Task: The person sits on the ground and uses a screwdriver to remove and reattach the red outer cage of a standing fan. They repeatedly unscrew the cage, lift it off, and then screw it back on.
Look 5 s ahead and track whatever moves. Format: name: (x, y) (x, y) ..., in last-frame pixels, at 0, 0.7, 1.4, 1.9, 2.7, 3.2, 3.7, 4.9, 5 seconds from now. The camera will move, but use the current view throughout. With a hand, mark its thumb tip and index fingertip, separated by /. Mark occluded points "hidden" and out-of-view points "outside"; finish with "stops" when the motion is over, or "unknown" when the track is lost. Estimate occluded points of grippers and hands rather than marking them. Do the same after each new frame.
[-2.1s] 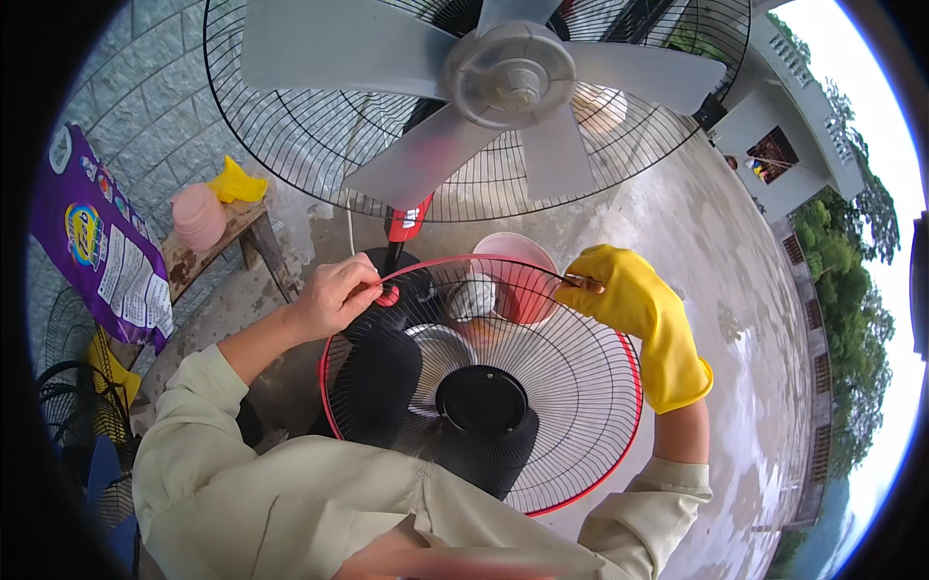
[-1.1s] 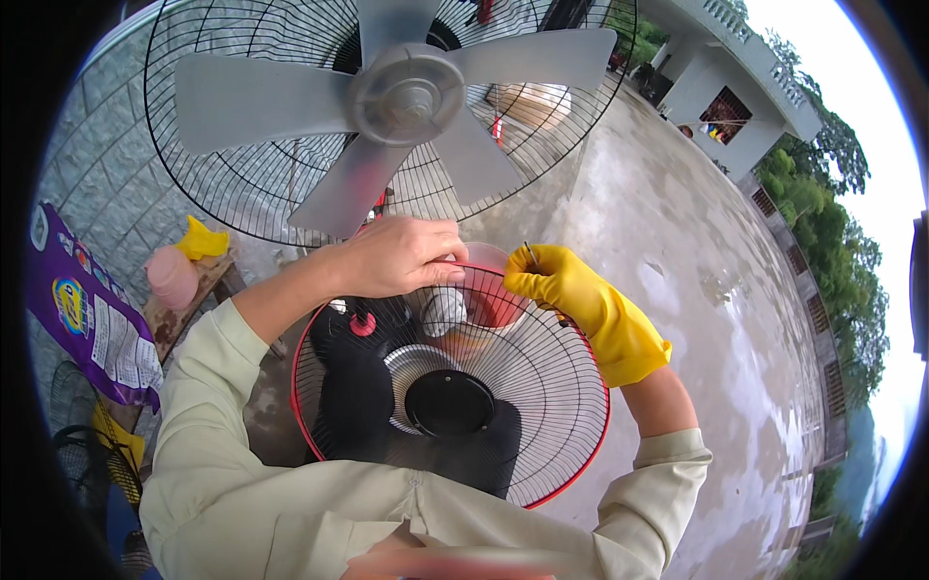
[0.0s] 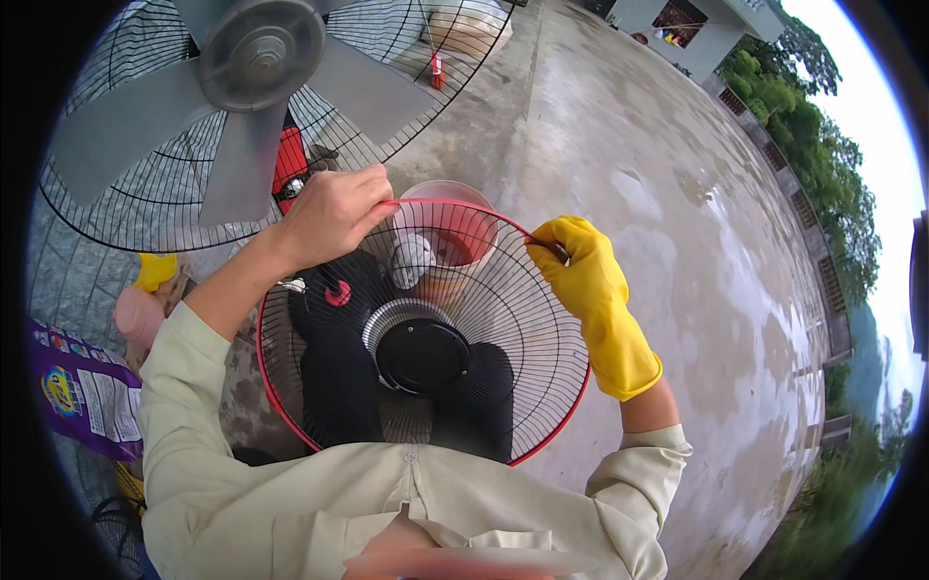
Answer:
red-rimmed front fan cage: (422, 345) (420, 351) (420, 347) (415, 349) (416, 348) (431, 355) (422, 360) (320, 145) (306, 136)
black and orange screwdriver: (553, 249) (551, 228) (571, 272) (563, 355) (545, 416) (529, 417) (539, 394) (483, 275) (472, 270)
left hand: (391, 209)/(376, 204) (487, 230)/(481, 223) (479, 222)/(475, 217) (478, 219)/(471, 210) (527, 246)/(536, 248) (341, 278)/(370, 261) (301, 394)/(308, 388) (119, 299)/(94, 236) (122, 278)/(84, 228)
right hand: (532, 251)/(536, 236) (518, 252)/(526, 241) (547, 278)/(554, 265) (557, 354)/(560, 346) (536, 406)/(540, 405) (536, 395)/(531, 392) (543, 376)/(536, 375) (497, 206)/(476, 193) (490, 201)/(465, 193)

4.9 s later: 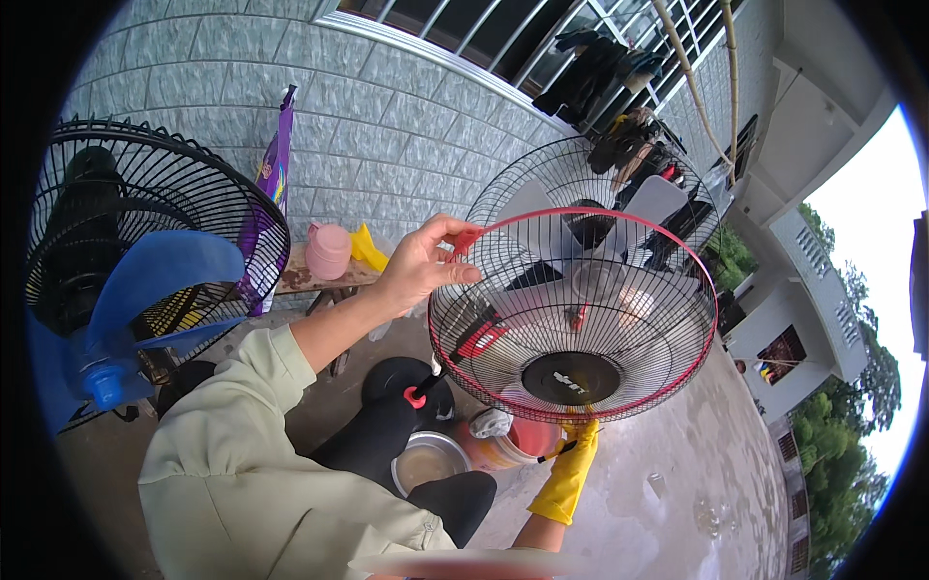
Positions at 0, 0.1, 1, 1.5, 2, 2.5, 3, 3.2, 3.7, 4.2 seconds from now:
red-rimmed front fan cage: (573, 326) (572, 317) (600, 268) (600, 265) (596, 263) (589, 256) stops
black and orange screwdriver: (557, 452) (555, 445) (591, 408) (596, 398) (589, 391) (582, 386) (585, 387) (587, 387) (594, 381) (597, 380)
left hand: (477, 277)/(478, 232) (489, 274)/(481, 223) (543, 226)/(506, 172) (538, 233)/(505, 174) (528, 237)/(499, 177) (515, 227)/(494, 167) (506, 219)/(490, 164) (504, 217)/(487, 165) (506, 222)/(491, 166) (511, 224)/(494, 164)
right hand: (598, 419)/(587, 407) (597, 414)/(582, 403) (635, 370)/(619, 367) (637, 362)/(620, 359) (631, 358)/(610, 357) (622, 350)/(610, 345) (624, 347)/(613, 343) (625, 346)/(611, 341) (625, 348)/(616, 341) (631, 348)/(619, 343)

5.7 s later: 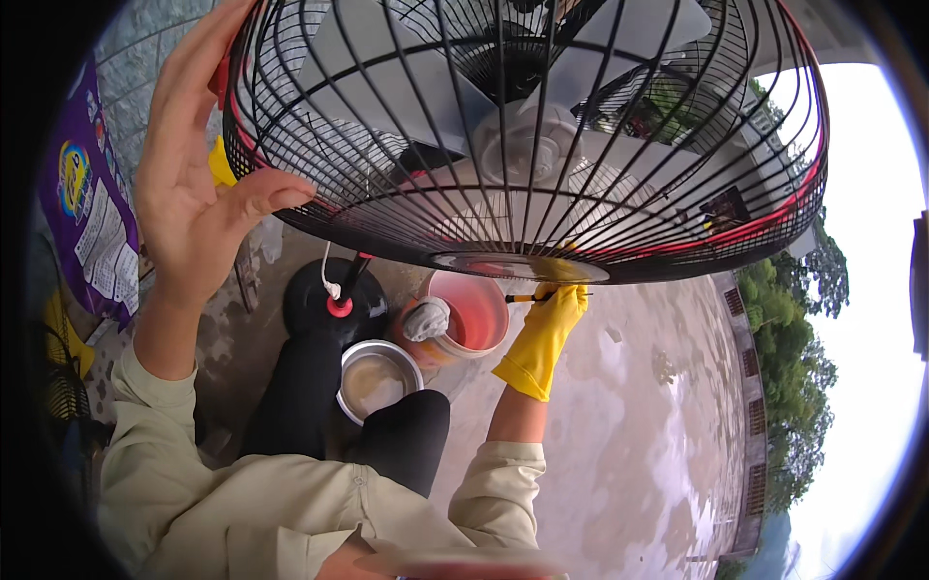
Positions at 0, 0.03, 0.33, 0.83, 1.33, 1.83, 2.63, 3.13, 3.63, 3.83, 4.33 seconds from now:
red-rimmed front fan cage: (523, 152) (528, 167) (494, 401) (474, 430) (404, 421) (401, 418) (402, 420) (411, 410) (461, 410) (459, 418) (462, 440)
black and orange screwdriver: (534, 297) (533, 306) (532, 352) (540, 425) (499, 462) (492, 497) (503, 493) (505, 471) (540, 460) (555, 454) (579, 469)
left hand: (305, 181)/(239, 23) (304, 202)/(230, 30) (287, 431)/(193, 275) (338, 405)/(320, 331) (316, 382)/(328, 329) (300, 336)/(309, 321) (283, 347)/(314, 327) (311, 344)/(328, 334) (397, 384)/(397, 347) (348, 389)/(352, 354) (322, 384)/(325, 349)
right hand: (575, 268)/(568, 258) (572, 273)/(566, 261) (563, 328)/(553, 311) (570, 406)/(554, 386) (502, 429)/(508, 415) (528, 466)/(512, 460) (507, 479)/(511, 467) (508, 456)/(505, 447) (530, 429)/(520, 415) (563, 434)/(552, 420) (586, 446)/(576, 433)

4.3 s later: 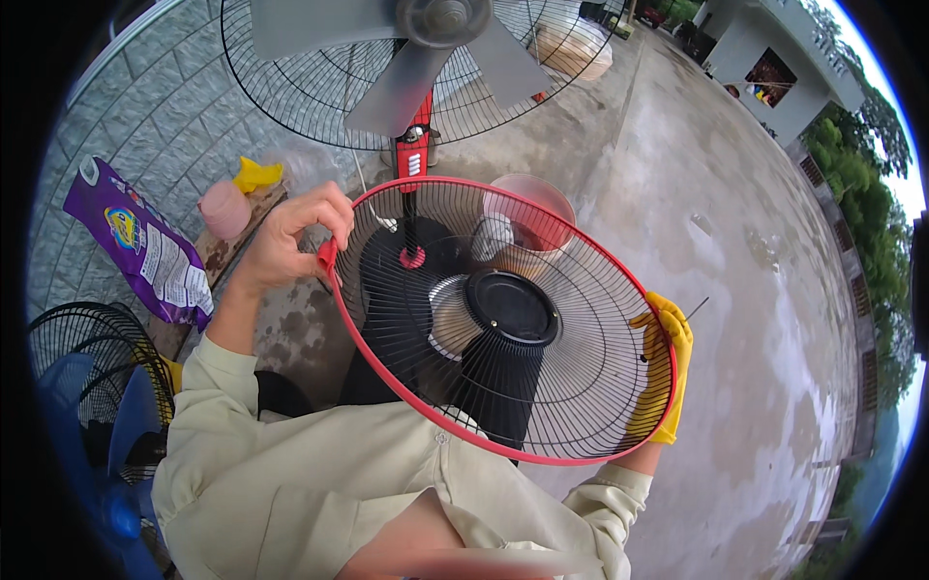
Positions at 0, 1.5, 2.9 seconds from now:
red-rimmed front fan cage: (508, 315) (466, 327) (463, 326)
black and orange screwdriver: (665, 339) (594, 289) (502, 196)
left hand: (346, 283)/(337, 247) (436, 192)/(438, 186) (469, 207)/(464, 206)
right hand: (665, 310)/(651, 298) (584, 277)/(569, 257) (489, 206)/(488, 206)

